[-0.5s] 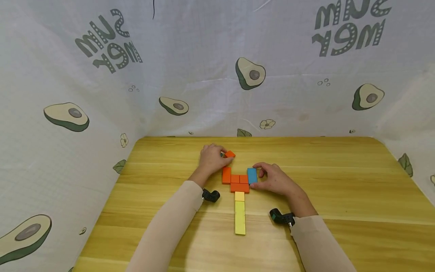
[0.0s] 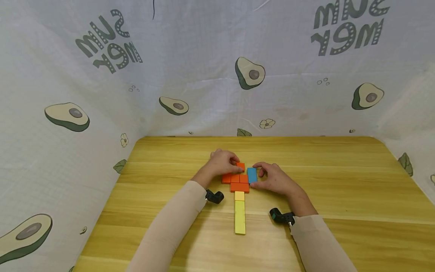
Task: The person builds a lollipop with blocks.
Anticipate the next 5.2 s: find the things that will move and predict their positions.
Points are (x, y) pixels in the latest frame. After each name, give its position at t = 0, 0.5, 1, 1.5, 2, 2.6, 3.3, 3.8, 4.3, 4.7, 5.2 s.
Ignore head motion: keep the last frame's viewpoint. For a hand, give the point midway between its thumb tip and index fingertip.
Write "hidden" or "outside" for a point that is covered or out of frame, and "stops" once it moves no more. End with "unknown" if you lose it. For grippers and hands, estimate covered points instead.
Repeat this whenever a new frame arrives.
small orange square block: hidden hidden hidden hidden hidden (224, 162) (221, 159) (220, 161) (220, 159) (228, 161) (235, 168)
left hand: (250, 167) (250, 168) (251, 170) (251, 170) (250, 165) (231, 162) (230, 161) (228, 162) (228, 160) (236, 163) (242, 170)

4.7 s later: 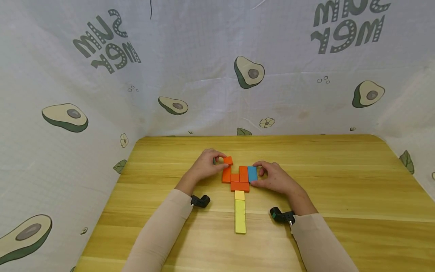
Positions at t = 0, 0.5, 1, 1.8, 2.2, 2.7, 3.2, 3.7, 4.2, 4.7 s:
small orange square block: (228, 161) (235, 168) stops
blue rectangular block: (211, 155) (211, 155) (211, 155) (211, 156) (210, 156) (216, 159) (218, 159) (226, 158) (235, 159) (240, 161)
left hand: (236, 163) (242, 169) (243, 171) (225, 160) (218, 162) (219, 161) (220, 160) (227, 159) (237, 159) (241, 159)

